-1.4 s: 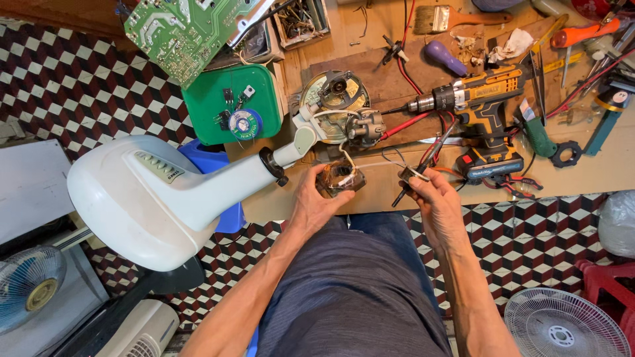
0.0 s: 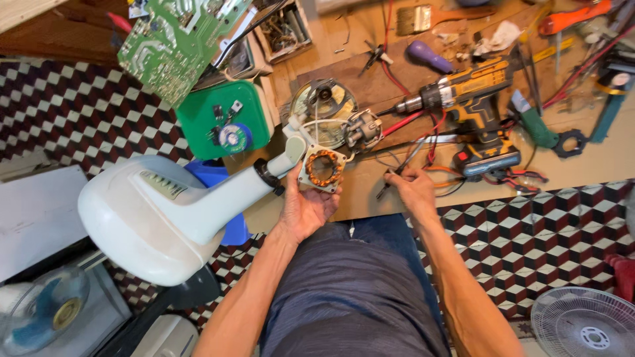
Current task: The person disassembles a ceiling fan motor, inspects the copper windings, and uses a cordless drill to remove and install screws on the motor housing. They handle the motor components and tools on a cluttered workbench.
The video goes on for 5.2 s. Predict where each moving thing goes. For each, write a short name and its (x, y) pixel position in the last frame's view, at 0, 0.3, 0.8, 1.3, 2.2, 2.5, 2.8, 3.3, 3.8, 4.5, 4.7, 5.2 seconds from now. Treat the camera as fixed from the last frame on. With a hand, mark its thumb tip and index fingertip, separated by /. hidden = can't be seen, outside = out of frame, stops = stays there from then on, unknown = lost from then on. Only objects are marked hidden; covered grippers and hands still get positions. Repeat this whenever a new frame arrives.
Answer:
copper-wound motor stator: (322, 169) (328, 165) (318, 162) (322, 163) (330, 165) (335, 163) (333, 163) (336, 164) (337, 159) (341, 158) (340, 157) (345, 162)
left hand: (294, 162)/(336, 174) (301, 159)/(342, 170) (289, 159)/(338, 175) (294, 160)/(341, 169) (306, 163)/(344, 172) (307, 157)/(344, 173) (314, 152)/(344, 175) (314, 150)/(342, 178) (313, 151)/(350, 170) (316, 149)/(356, 170) (316, 147)/(356, 169) (324, 154)/(357, 174)
right hand: (388, 177)/(401, 178) (380, 168)/(396, 172) (383, 168)/(393, 154) (384, 173)/(389, 161) (337, 183)/(347, 146) (338, 166)/(342, 140) (338, 156)/(338, 135) (340, 151)/(339, 141) (363, 126)/(357, 113) (363, 135)/(354, 133) (380, 138)/(369, 139) (369, 150)/(363, 151)

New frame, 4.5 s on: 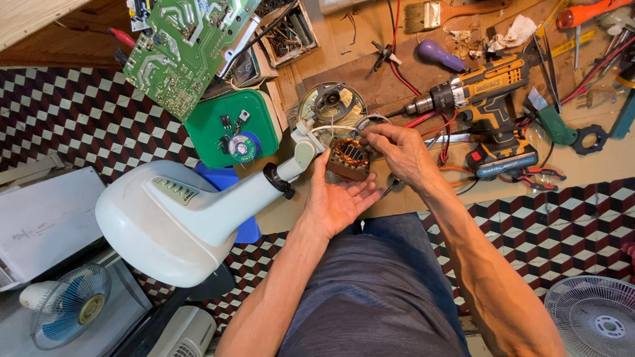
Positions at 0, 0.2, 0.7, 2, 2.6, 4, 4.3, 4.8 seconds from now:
copper-wound motor stator: (349, 159) (348, 158) (354, 163) (360, 185) (356, 192) stops
left hand: (324, 151)/(365, 170) (324, 149)/(365, 169) (332, 157)/(366, 174) (349, 182)/(362, 194) (371, 209)/(342, 187) (359, 211)/(340, 177) (352, 210)/(338, 177) (346, 202)/(338, 176)
right hand: (372, 135)/(362, 133) (389, 138)/(378, 138) (378, 151)/(372, 151) (413, 176)/(407, 171) (411, 177)/(410, 182) (356, 223)/(358, 198) (350, 227)/(349, 199) (360, 232)/(348, 203)

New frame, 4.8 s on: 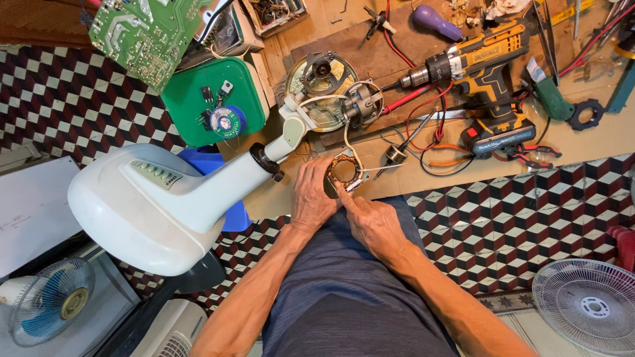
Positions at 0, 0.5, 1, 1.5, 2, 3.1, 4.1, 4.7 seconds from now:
copper-wound motor stator: (343, 174) (343, 173) (347, 172) (347, 169) (348, 168) (347, 166) (343, 168) (346, 155)
motor rotor with steel shaft: (395, 155) (395, 155) (395, 155) (395, 155) (395, 155) (395, 155) (395, 156) (446, 166)
left hand: (338, 183)/(330, 156) (347, 192)/(330, 157) (351, 190)/(334, 153) (351, 187)/(335, 150) (355, 186)/(334, 149) (354, 184)/(332, 150) (342, 185)/(332, 148) (350, 172)/(335, 145)
right hand: (352, 214)/(340, 184) (365, 190)/(364, 187) (354, 179)/(348, 185) (356, 178)/(353, 187) (357, 177)/(353, 180) (375, 174)/(359, 177) (387, 152)/(402, 159) (441, 175)/(451, 161)

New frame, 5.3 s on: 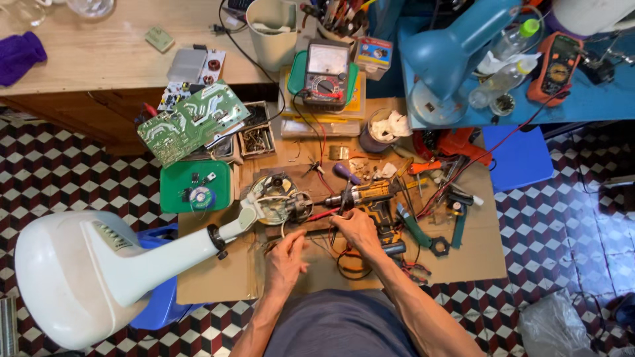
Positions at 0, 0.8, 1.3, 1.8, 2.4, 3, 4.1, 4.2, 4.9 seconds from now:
motor rotor with steel shaft: (346, 201) (331, 219) (306, 252) (318, 234) (322, 242) (319, 231) stops
oil bottle with green nozzle cap: (508, 48) (508, 48) hidden hidden (368, 203) (361, 221) (329, 223) (330, 223) (336, 230)
metal motor end cover with gearbox: (299, 206) (299, 206) (299, 206) (299, 206) (299, 206) (299, 206) (274, 190) (274, 191) (281, 190)
left hand: (300, 243)/(303, 234) (332, 208)/(333, 206) (315, 250)/(309, 246) (321, 228)/(315, 229) (315, 225)/(323, 233) (311, 219)/(306, 216) (260, 202)/(257, 189) (260, 203)/(255, 190) (299, 205)/(267, 184)
right hand: (329, 218)/(341, 223) (566, 69)/(573, 55) unknown

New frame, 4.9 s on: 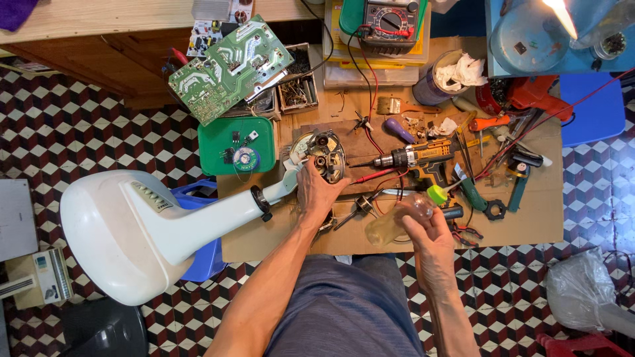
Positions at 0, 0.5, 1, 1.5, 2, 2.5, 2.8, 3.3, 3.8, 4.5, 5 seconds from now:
oil bottle with green nozzle cap: (405, 216) (369, 151) stops
yellow and black cordless drill: (428, 159) (428, 159) (428, 159) (428, 159) (428, 159) (428, 159) (428, 159) (428, 159) (428, 159) (435, 167) (503, 209)
left hand: (348, 182)/(310, 158) (307, 198)/(286, 183) (304, 201)/(305, 195) (323, 184)/(336, 190) (330, 198)/(341, 196) (347, 204)/(348, 196) (331, 213)/(340, 211) (316, 217)/(316, 213) (328, 201)/(334, 207) (329, 207)/(336, 213) (332, 208)/(339, 215)
right hand: (409, 219)/(413, 197) (359, 159)/(371, 134) (379, 180)/(404, 151) (424, 205)/(447, 187) (466, 182)/(474, 165) (485, 185)/(487, 172) (456, 182)/(454, 170) (424, 183)/(421, 175) (456, 186)/(455, 181) (433, 192)/(448, 181) (479, 229)/(490, 231)

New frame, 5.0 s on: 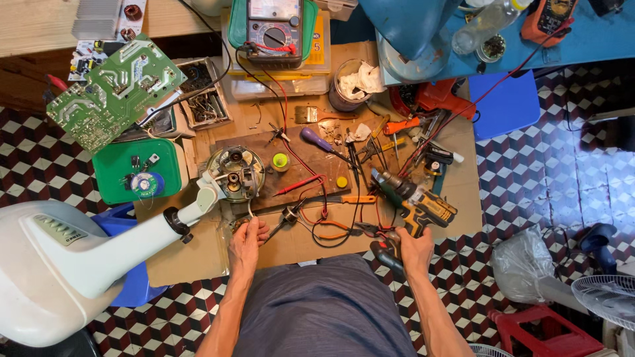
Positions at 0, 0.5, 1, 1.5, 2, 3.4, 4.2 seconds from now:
yellow and black cordless drill: (421, 207) (426, 185) (419, 185) stops
left hand: (253, 219)/(265, 224) (254, 229)/(266, 232) (223, 242)/(234, 241) (197, 238)/(207, 239) (171, 225)/(174, 225) (207, 213)/(213, 212) (244, 253)/(246, 244)
right hand: (399, 228)/(411, 229) (397, 198)/(414, 200) (397, 205)/(419, 202) (252, 210)/(264, 185) (218, 222)/(228, 200) (270, 221)/(278, 201) (335, 225)/(339, 206)

